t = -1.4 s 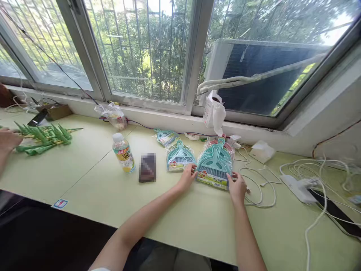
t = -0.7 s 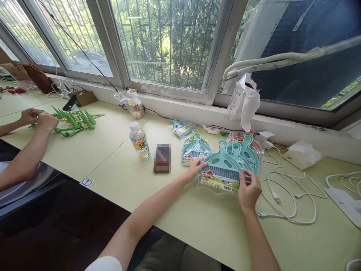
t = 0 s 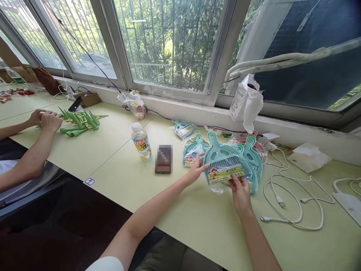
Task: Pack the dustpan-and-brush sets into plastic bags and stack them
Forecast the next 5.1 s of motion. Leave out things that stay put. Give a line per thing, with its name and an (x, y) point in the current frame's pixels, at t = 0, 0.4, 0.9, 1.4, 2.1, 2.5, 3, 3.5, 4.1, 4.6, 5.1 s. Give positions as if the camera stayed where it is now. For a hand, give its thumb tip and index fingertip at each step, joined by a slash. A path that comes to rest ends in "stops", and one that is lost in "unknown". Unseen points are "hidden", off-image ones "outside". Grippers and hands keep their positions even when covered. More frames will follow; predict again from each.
teal dustpan: (225, 163) (236, 160) (232, 162) (226, 163) (219, 168) (216, 164) (217, 166) (217, 179) (223, 175) (228, 169) (240, 168)
teal hand brush: (225, 163) (236, 160) (232, 162) (226, 163) (219, 168) (216, 164) (218, 166) (219, 179) (225, 175) (229, 169) (241, 168)
colorful label card: (226, 174) (237, 172) (234, 174) (230, 175) (224, 178) (227, 178) (226, 179) (230, 184) (238, 181) (240, 178) (254, 180)
clear plastic bag: (225, 167) (236, 165) (232, 166) (227, 167) (219, 171) (214, 165) (213, 161) (204, 159) (205, 160) (201, 155) (199, 148)
left hand: (211, 163)/(208, 153) (171, 149)/(165, 141) (174, 153)/(168, 139) (175, 150)/(168, 141) (210, 165)/(207, 155) (202, 156)/(200, 152) (201, 155)/(202, 154) (203, 160)/(203, 159) (205, 163)/(205, 155) (202, 160)/(202, 160) (184, 146)/(175, 138)
right hand: (233, 174)/(233, 172) (243, 176)/(244, 176) (241, 176)/(243, 173) (237, 176)/(239, 172) (230, 177)/(231, 176) (230, 175)/(232, 174) (227, 176)/(228, 174) (230, 179)/(231, 178) (238, 177)/(240, 176) (241, 176)/(244, 175) (256, 178)/(259, 176)

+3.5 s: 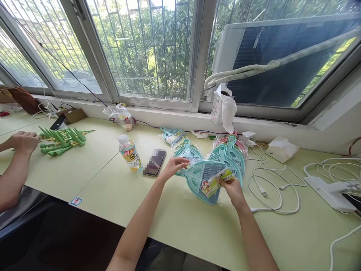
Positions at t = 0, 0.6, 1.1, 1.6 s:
teal dustpan: (204, 179) (209, 175) (213, 168) (223, 166)
teal hand brush: (205, 179) (210, 175) (214, 168) (224, 166)
colorful label card: (217, 182) (223, 179) (224, 176) (236, 175)
clear plastic bag: (191, 163) (192, 163) (188, 159) (186, 152)
left hand: (189, 163)/(190, 162) (190, 166)/(191, 158) (188, 163)/(190, 164) (171, 153)/(163, 146)
right hand: (215, 178)/(217, 177) (222, 175)/(224, 173) (224, 174)/(228, 172) (237, 173)/(240, 171)

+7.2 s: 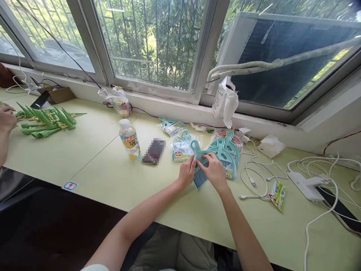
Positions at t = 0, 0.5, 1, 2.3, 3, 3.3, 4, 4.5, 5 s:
teal dustpan: (204, 165) (202, 162) (203, 186) (219, 197) (215, 177) (213, 167) (209, 159) (207, 157) (205, 154)
teal hand brush: (203, 166) (227, 181) (256, 209) (216, 201) (215, 178) (213, 169) (210, 161) (207, 157) (205, 154)
colorful label card: (278, 195) (278, 195) (278, 195) (278, 195) (278, 195) (280, 193) (281, 186) (214, 165) (212, 161)
left hand: (195, 160)/(196, 155) (191, 152)/(195, 151) (201, 167)/(197, 172) (206, 182)/(211, 185) (212, 175)/(214, 172) (208, 169)/(207, 165) (206, 164)/(204, 158) (208, 169)/(202, 156) (205, 166)/(199, 155)
right hand: (199, 159)/(201, 160) (224, 163)/(222, 166) (253, 194)/(256, 197) (211, 185)/(212, 186) (230, 167)/(229, 164) (288, 182)/(290, 182) (283, 174)/(288, 179) (216, 156)/(218, 158) (213, 162)/(212, 154)

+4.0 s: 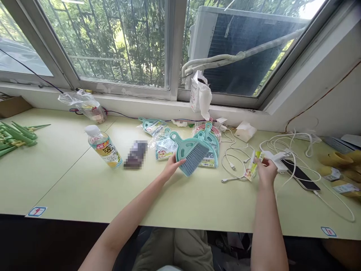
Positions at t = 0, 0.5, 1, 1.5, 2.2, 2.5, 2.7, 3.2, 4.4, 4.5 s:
teal dustpan: (190, 154) (187, 152) (185, 149) (198, 148) (196, 152) (189, 151) (191, 148) (189, 147) (188, 149) (186, 148)
teal hand brush: (191, 155) (187, 152) (185, 149) (199, 148) (197, 152) (190, 151) (192, 148) (189, 147) (188, 149) (187, 148)
colorful label card: (253, 166) (194, 158) (192, 155) (205, 151) (204, 152) (198, 153) (198, 151) (195, 152) (194, 155) (192, 156)
clear plastic bag: (164, 142) (164, 142) (164, 142) (170, 141) (169, 140) (171, 138) (177, 132) (183, 134) (187, 145) (186, 145)
left hand: (186, 159)/(185, 154) (188, 163)/(183, 151) (186, 161)/(180, 151) (177, 155)/(178, 149) (162, 148)/(166, 143) (168, 152)/(173, 146) (176, 155)/(176, 146) (177, 150)/(173, 140) (189, 162)/(177, 145) (183, 159)/(172, 145)
right hand: (254, 155)/(258, 158) (196, 149)/(199, 151) (193, 155)/(193, 149) (202, 153)/(204, 150) (204, 154)/(205, 151) (198, 154)/(199, 149) (198, 153)/(200, 147) (196, 154)/(198, 147) (194, 157)/(196, 154) (193, 158)/(195, 154)

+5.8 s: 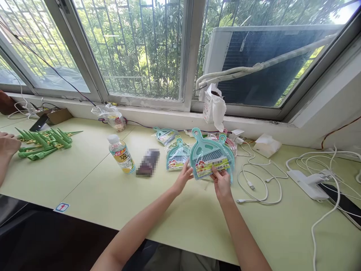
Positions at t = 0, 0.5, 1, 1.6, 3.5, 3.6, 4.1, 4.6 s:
teal dustpan: (209, 157) (202, 160) (190, 152) (201, 160) hidden (263, 176) (266, 179) (266, 179)
teal hand brush: (210, 157) (203, 160) (190, 152) (201, 160) hidden (263, 176) (266, 179) (266, 179)
colorful label card: (213, 166) (207, 169) (194, 160) (202, 171) hidden (263, 184) (268, 187) (268, 187)
clear plastic bag: (210, 160) (203, 163) (190, 156) (201, 164) hidden (263, 179) (267, 182) (267, 182)
colorful label card: (177, 165) (177, 165) (177, 165) (177, 165) (177, 165) (177, 165) (179, 171) (187, 168)
left hand: (193, 167)/(193, 158) (200, 172)/(197, 162) (183, 162)/(181, 156) (192, 172)/(191, 160) (170, 162)/(167, 154) (171, 162)/(167, 156) (174, 163)/(171, 158) unknown

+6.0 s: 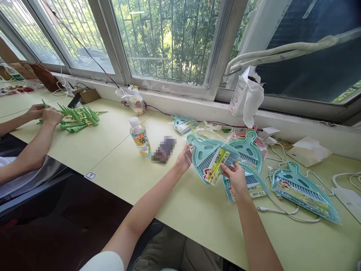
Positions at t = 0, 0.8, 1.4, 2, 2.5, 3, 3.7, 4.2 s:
teal dustpan: (212, 157) (245, 150) (211, 154) (217, 166) (207, 169) (198, 171) (196, 173) (199, 172)
teal hand brush: (212, 157) (245, 151) (212, 156) (218, 169) (225, 179) (290, 199) (286, 198) (280, 173)
colorful label card: (217, 166) (249, 160) (228, 165) (335, 264) (335, 264) (335, 264) (335, 264) hidden
right hand: (221, 163)/(224, 159) (250, 162)/(256, 158) (230, 161)/(228, 160) (269, 190)/(272, 187) (228, 157)/(228, 162) (293, 187)/(305, 191) (287, 186)/(294, 189) (286, 163)/(290, 164)

